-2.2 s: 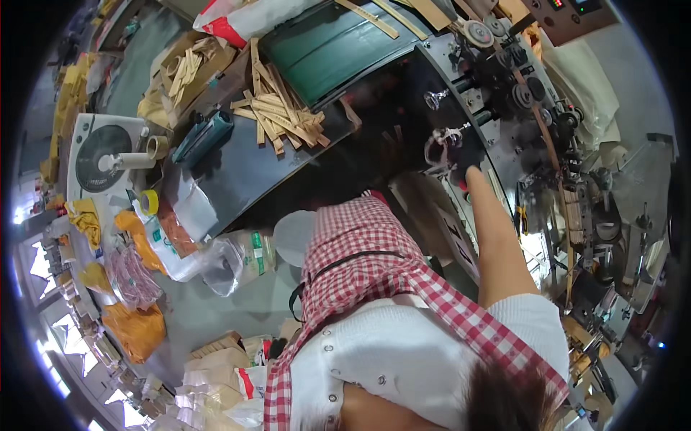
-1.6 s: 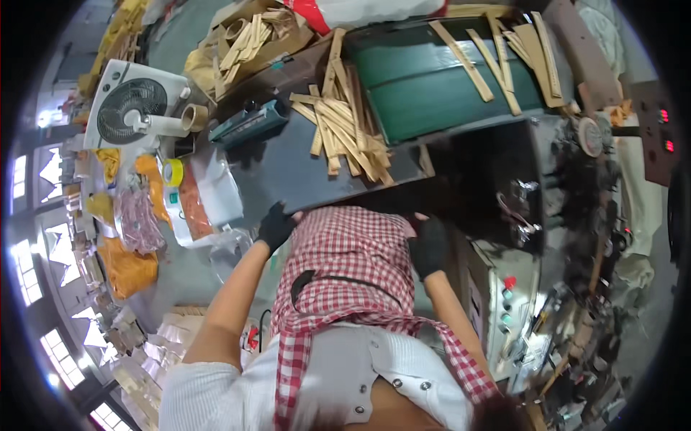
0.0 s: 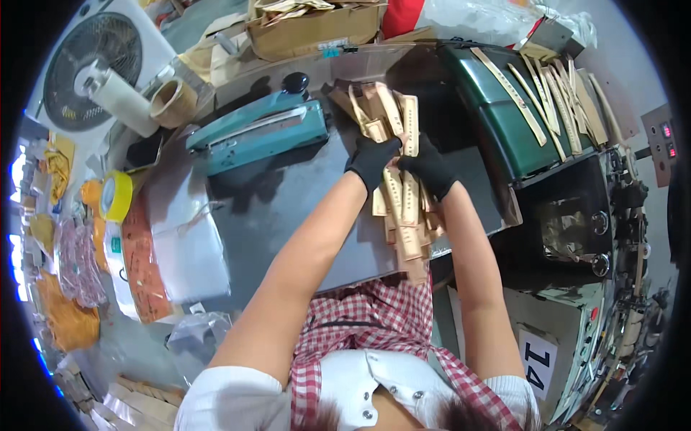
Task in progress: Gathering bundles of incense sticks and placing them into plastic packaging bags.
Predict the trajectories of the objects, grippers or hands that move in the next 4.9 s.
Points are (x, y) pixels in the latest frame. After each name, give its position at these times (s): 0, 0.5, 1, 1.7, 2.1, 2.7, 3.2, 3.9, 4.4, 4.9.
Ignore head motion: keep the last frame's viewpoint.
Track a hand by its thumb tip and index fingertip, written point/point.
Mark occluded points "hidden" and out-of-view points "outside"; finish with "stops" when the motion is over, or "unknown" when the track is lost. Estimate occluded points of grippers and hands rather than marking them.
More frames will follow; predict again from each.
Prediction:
bundle of brown paper-sleeved sticks: (397, 178) (294, 273) (202, 204) (233, 222) (229, 313) (254, 343) (250, 323) (255, 308) (267, 323) (299, 314)
small clear plastic bag: hidden hidden hidden hidden hidden hidden (196, 256) (190, 254) (225, 222) (245, 229)
left hand: (402, 137)/(398, 135) (305, 248)/(305, 238) (269, 253)/(203, 190) (234, 241)/(214, 160) (236, 273)/(251, 232) (238, 289)/(228, 274) (198, 268)/(200, 266) (202, 273)/(205, 274) (219, 224)/(221, 224) (296, 274)/(292, 265)
right hand: (399, 159)/(405, 141) (314, 251)/(311, 238) (287, 250)/(271, 206) (277, 265)/(276, 123) (230, 282)/(219, 204) (268, 259)/(254, 257) (256, 244)/(250, 247) (242, 241)/(243, 248) (268, 249)/(266, 250) (284, 234)/(260, 216)

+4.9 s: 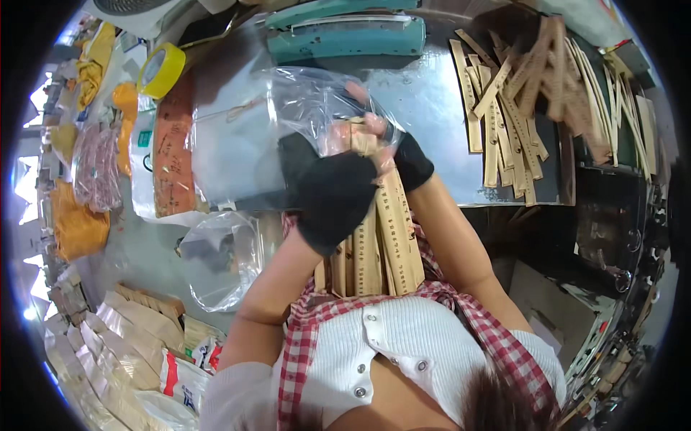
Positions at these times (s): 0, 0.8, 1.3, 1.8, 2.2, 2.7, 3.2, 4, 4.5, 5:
bundle of brown paper-sleeved sticks: (375, 221) (364, 198) (339, 174) (316, 259) (340, 145) (353, 88) (359, 96) (173, 234) (258, 250) (237, 262)
small clear plastic bag: (329, 113) (364, 198) (345, 148) (302, 259) (339, 127) (353, 86) (358, 94) (173, 234) (258, 250) (237, 262)
large clear plastic bag: (225, 259) (225, 259) (225, 259) (225, 259) (225, 259) (225, 259) (225, 259) (251, 258) (239, 260) (227, 258)
teal heat sealer: (345, 30) (345, 30) (345, 30) (345, 30) (349, 15) (341, 26) (340, 23) (352, 27) stops
left hand: (378, 175)/(376, 164) (332, 281)/(329, 267) (223, 85)/(248, 68) (306, 259)/(289, 204) (350, 126)/(351, 113) (352, 67)/(361, 64) (315, 145)/(312, 137) (216, 279)/(207, 274) (213, 304)/(200, 285) (213, 270)/(193, 256)
right hand: (374, 128)/(343, 108) (416, 262)/(419, 254) (500, 58)/(479, 12) (381, 221)/(384, 221) outside (411, 8)/outside (408, 21)/(424, 1) (231, 248)/(211, 220) (279, 241)/(278, 230) (259, 153)/(251, 143)

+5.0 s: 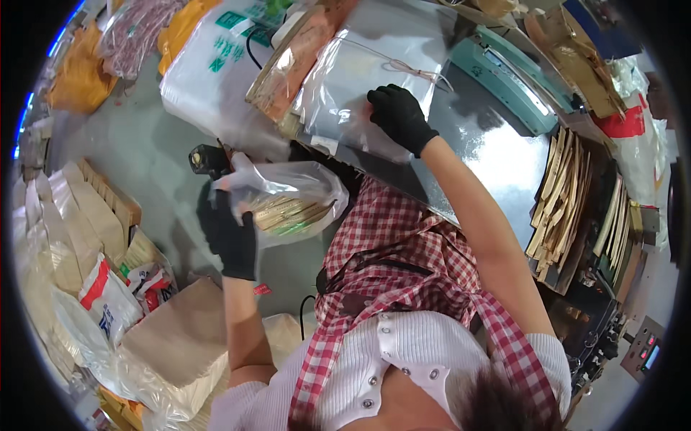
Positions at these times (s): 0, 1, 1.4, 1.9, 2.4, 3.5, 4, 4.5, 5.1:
bundle of brown paper-sleeved sticks: (559, 199) (559, 199) (559, 199) (537, 182) (494, 217) (537, 167) (530, 128) (538, 121) (489, 217)
small clear plastic bag: (362, 113) (349, 81) (384, 93) stops
large clear plastic bag: (286, 203) (309, 195) stops
left hand: (245, 207)/(234, 178) (315, 92)/(315, 93) (459, 163)/(455, 135) (564, 177)/(545, 165) (506, 220)/(503, 193) (528, 214)/(551, 142) (526, 178)/(525, 105) (529, 179)/(546, 100) (505, 184)/(502, 166)
right hand: (372, 116)/(372, 102) (411, 81)/(414, 75) (619, 213)/(619, 227) (574, 187)/(565, 189) (514, 226)/(510, 205) (532, 205)/(574, 153) (525, 169)/(566, 130) (542, 149)/(564, 116) (539, 156)/(538, 122)

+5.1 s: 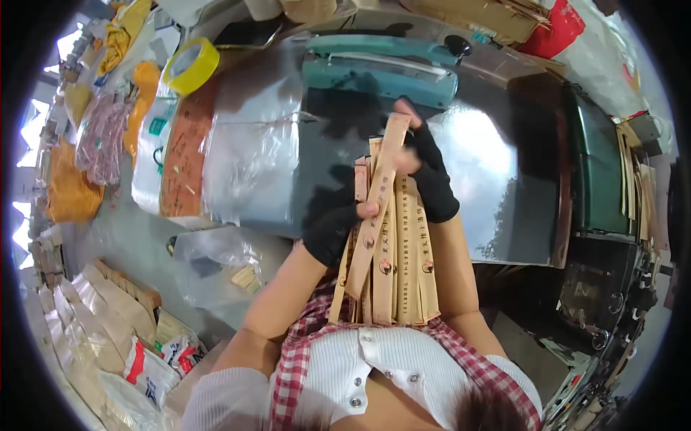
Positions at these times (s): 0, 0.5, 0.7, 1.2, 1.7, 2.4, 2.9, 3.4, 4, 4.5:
bundle of brown paper-sleeved sticks: (389, 237) (376, 286) (384, 281) (393, 273) (367, 207) (412, 249) (406, 266) (378, 287) (387, 168) (377, 132)
small clear plastic bag: (253, 162) (253, 162) (255, 163) (367, 155) (375, 155) (411, 192) (404, 200) (366, 255) (389, 156) (377, 133)
teal heat sealer: (380, 70) (380, 70) (380, 70) (380, 70) (380, 70) (380, 70) (380, 70) (380, 70) (379, 55) (372, 67)
left hand: (379, 201)/(392, 173) (371, 244)/(389, 196) (258, 175)/(226, 159) (414, 237)/(415, 217) (334, 188)/(327, 197) (281, 201)/(275, 187) (266, 171)/(297, 172) (299, 290)/(277, 223) (392, 154)/(394, 144) (365, 114)/(376, 119)
right hand: (408, 150)/(414, 101) (398, 208)/(356, 182) (402, 198)/(372, 183) (423, 176)/(394, 144) (410, 205)/(413, 196) (527, 167)/(542, 167) (524, 143)/(517, 120) (411, 228)/(418, 218) (441, 24)/(454, 18) (442, 73)/(452, 54)

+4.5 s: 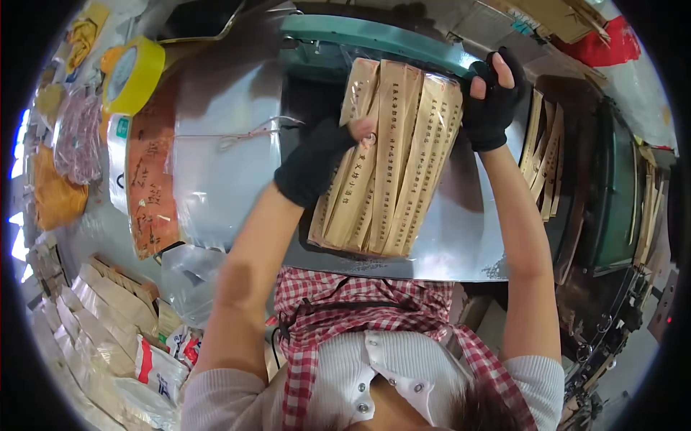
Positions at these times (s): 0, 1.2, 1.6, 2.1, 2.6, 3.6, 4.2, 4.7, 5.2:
bundle of brown paper-sleeved sticks: (387, 158) (183, 308) (244, 277) (239, 288) (239, 288) hidden hidden hidden hidden
small clear plastic bag: (387, 156) (179, 311) (244, 277) (239, 288) (239, 288) hidden hidden hidden hidden
large clear plastic bag: (192, 280) (230, 284) (232, 284) (229, 288) (233, 310) (227, 295) hidden hidden hidden
small clear plastic bag: hidden hidden hidden (239, 191) (241, 200) (223, 176) stops
bundle of brown paper-sleeved sticks: hidden hidden hidden hidden hidden hidden (653, 235) (653, 235) (652, 214)
left hand: (370, 129)/(383, 126) (192, 279)/(175, 276) (186, 297)/(182, 295) (184, 287)/(171, 285) (186, 193)/(195, 198) (200, 328)/(199, 322) (312, 247)/(289, 222) (411, 206)/(425, 174) (416, 208)/(435, 177)
right hand: (477, 76)/(493, 52) (231, 296)/(215, 270) (272, 268)/(263, 254) (246, 198)/(243, 190) (257, 138)/(260, 153) (227, 272)/(229, 267) (453, 259)/(465, 249) (617, 251)/(631, 259) (633, 207)/(642, 212)

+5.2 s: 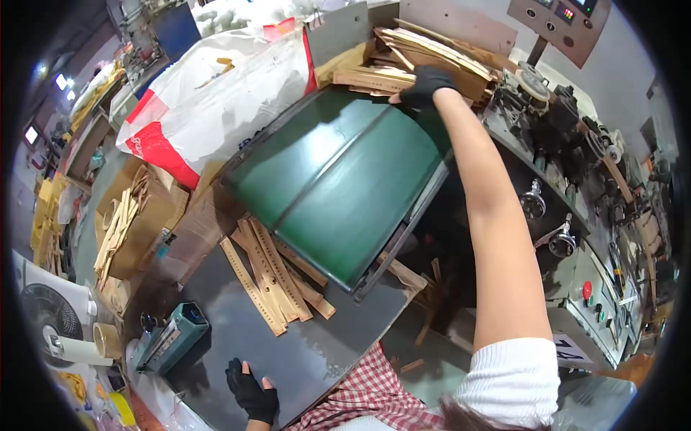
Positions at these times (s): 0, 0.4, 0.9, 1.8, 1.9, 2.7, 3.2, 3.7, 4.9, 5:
bundle of brown paper-sleeved sticks: (410, 65) (385, 106) (376, 115) (351, 149) (345, 152) (256, 302) (247, 396) (241, 416) outside outside
left hand: (263, 381)/(243, 363) (258, 382)/(240, 364) (262, 380)/(243, 362) (264, 383)/(243, 365) (266, 381)/(244, 364) (217, 275)/(224, 269) (266, 390)/(253, 375) (239, 401)/(220, 401) outside/(154, 427) outside/(150, 422)
right hand: (398, 101)/(418, 77) (375, 105)/(394, 73) (402, 102)/(413, 86) (398, 92)/(419, 80) (381, 91)/(400, 84) (256, 261)/(276, 242) (277, 405)/(272, 377) (143, 257)/(147, 250) outside/(161, 405) outside/(163, 402)

